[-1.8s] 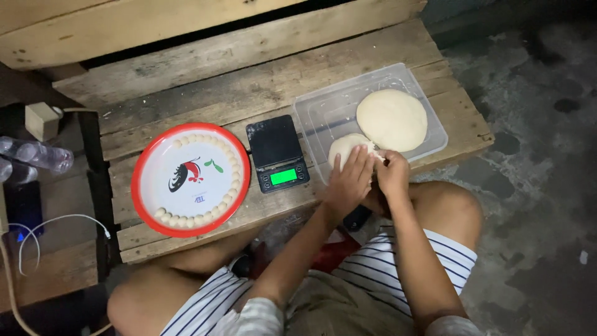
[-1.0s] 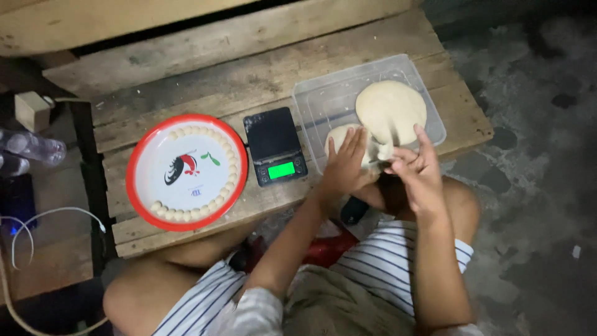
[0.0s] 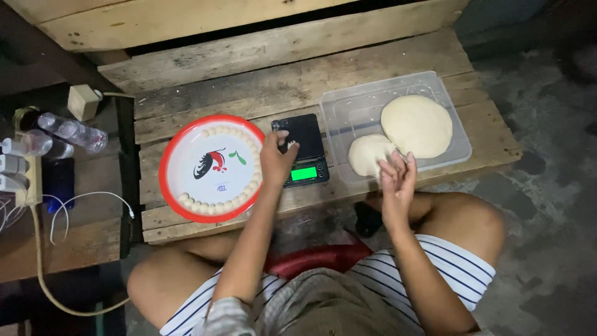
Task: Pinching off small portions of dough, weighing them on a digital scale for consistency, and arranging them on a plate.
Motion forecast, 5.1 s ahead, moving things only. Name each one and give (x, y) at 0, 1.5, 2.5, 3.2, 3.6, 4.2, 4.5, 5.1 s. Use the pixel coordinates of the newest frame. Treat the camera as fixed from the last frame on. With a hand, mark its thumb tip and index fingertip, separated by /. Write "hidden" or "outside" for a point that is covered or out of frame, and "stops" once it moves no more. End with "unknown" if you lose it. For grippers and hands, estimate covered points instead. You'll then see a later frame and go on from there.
pinch of dough: hidden hidden (395, 157) (408, 169) (362, 159) (294, 143) hidden hidden
left hand: (299, 147)/(288, 135) (332, 220)/(323, 221) (356, 226)/(351, 226) (383, 186)/(383, 156) (352, 177)/(350, 179) (300, 151)/(293, 144) (298, 146)/(298, 135) (302, 238)/(299, 241)
right hand: (384, 176)/(411, 154) (393, 182)/(396, 173) (392, 159)/(397, 157) (442, 162)/(410, 169) (366, 194)/(352, 177) (369, 185)/(397, 157) (373, 177)/(401, 155) (393, 170)/(404, 161)

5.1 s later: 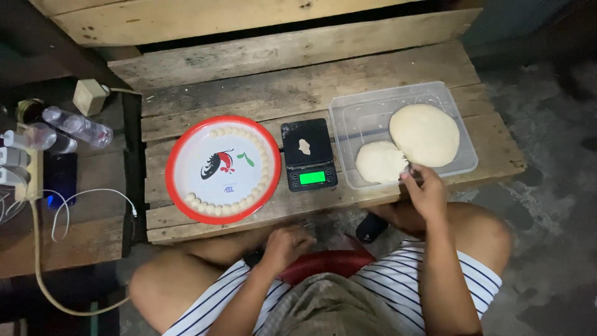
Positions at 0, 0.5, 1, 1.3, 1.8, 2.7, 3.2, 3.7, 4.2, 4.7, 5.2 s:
small dough portion: (304, 147) (304, 147) (304, 147) (311, 149) hidden hidden hidden hidden (301, 243) (212, 156) (211, 138)
left hand: (311, 239)/(308, 242) (305, 226)/(301, 233) (309, 154)/(297, 139) (317, 151)/(312, 151) (351, 221)/(355, 207) (328, 245)/(349, 210) (335, 244)/(351, 228) (337, 250)/(338, 224) (293, 227)/(297, 231) (181, 158)/(207, 156) (184, 150)/(200, 148)
right hand: (402, 174)/(412, 166) (404, 169)/(407, 169) (408, 173)/(414, 164) (402, 175)/(408, 165) (394, 189)/(384, 181) (344, 268)/(356, 228) (339, 244)/(349, 219) (314, 246)/(317, 221) (330, 251)/(336, 207) (336, 213)/(347, 190) (335, 209)/(342, 189)

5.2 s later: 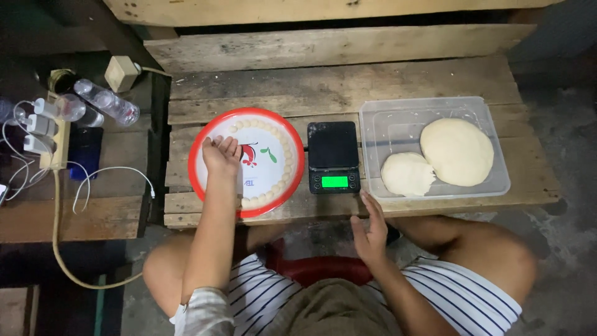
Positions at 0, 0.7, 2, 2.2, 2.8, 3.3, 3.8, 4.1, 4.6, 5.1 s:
small dough portion: hidden hidden hidden hidden (435, 188) (434, 185) (469, 181) (395, 191) (348, 157) (341, 147)
left hand: (205, 137)/(220, 135) (265, 157)/(271, 164) (384, 236)/(396, 201) (391, 227)/(398, 202) (419, 211)/(428, 187) (417, 200)/(427, 177) (424, 200)/(417, 170) (385, 189)/(388, 190) (353, 166)/(345, 159) (340, 145)/(337, 139)
right hand: (353, 214)/(363, 193) (426, 186)/(440, 174) (437, 178)/(443, 171) (427, 181)/(438, 178) (423, 185)/(427, 185) (435, 186)/(437, 185) (473, 194)/(487, 174) (402, 206)/(427, 175) (413, 197)/(433, 182) (415, 191)/(424, 180)

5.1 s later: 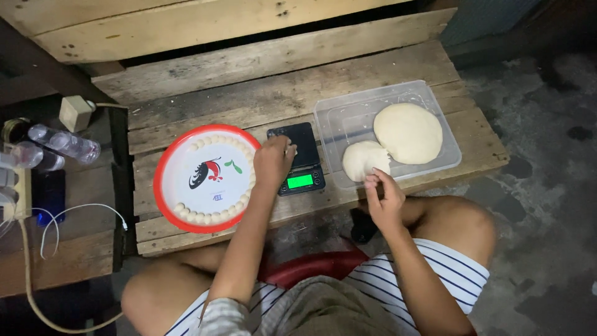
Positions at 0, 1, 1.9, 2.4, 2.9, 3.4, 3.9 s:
small dough portion: (294, 151) (282, 155) stops
tiny pinch of dough: hidden (384, 171) (396, 169) (292, 154) hidden hidden hidden
left hand: (293, 150)/(289, 145) (296, 238)/(297, 240) (294, 240)/(297, 240) (291, 245)/(291, 250) (289, 245)/(292, 253) (295, 242)/(296, 250) (295, 239)/(296, 243)
right hand: (367, 181)/(372, 170) (387, 173)/(387, 174) (399, 168)/(397, 168) (293, 150)/(297, 153) (346, 141)/(346, 142) (414, 170)/(407, 180) (379, 177)/(388, 174)

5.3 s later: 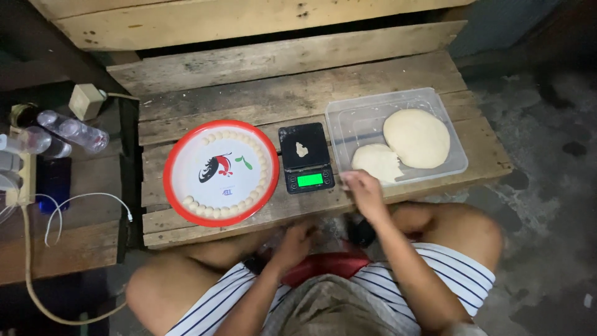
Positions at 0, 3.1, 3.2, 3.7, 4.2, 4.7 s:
small dough portion: (301, 149) (301, 149) (301, 149) (301, 149) (301, 149) (323, 148)
right hand: (350, 173)/(343, 174) (405, 167)/(405, 172) (402, 171)/(405, 163) (399, 178)/(403, 173) (421, 165)/(416, 171) (387, 174)/(374, 168)

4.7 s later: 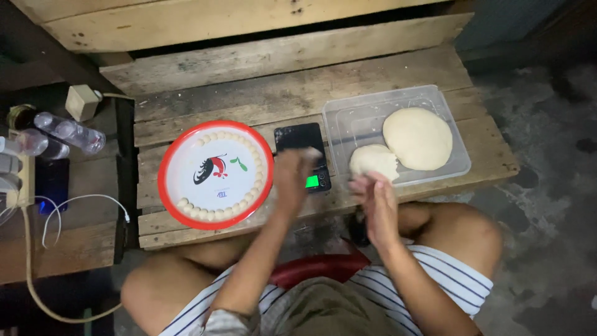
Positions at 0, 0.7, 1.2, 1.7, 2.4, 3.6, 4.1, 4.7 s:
small dough portion: (312, 153) hidden hidden hidden hidden hidden (312, 253) hidden
left hand: (313, 162)/(311, 164) (332, 236)/(337, 215) (322, 242)/(331, 218) (301, 241)/(327, 225) (330, 240)/(331, 222) (324, 239)/(328, 221) (305, 239)/(318, 239) (152, 179)/(165, 194)
right hand: (378, 179)/(365, 173) (341, 229)/(350, 197) (318, 293)/(315, 250) (344, 207)/(335, 205) (304, 302)/(300, 239) (296, 281)/(302, 233) (313, 261)/(318, 220) (315, 243)/(319, 203)

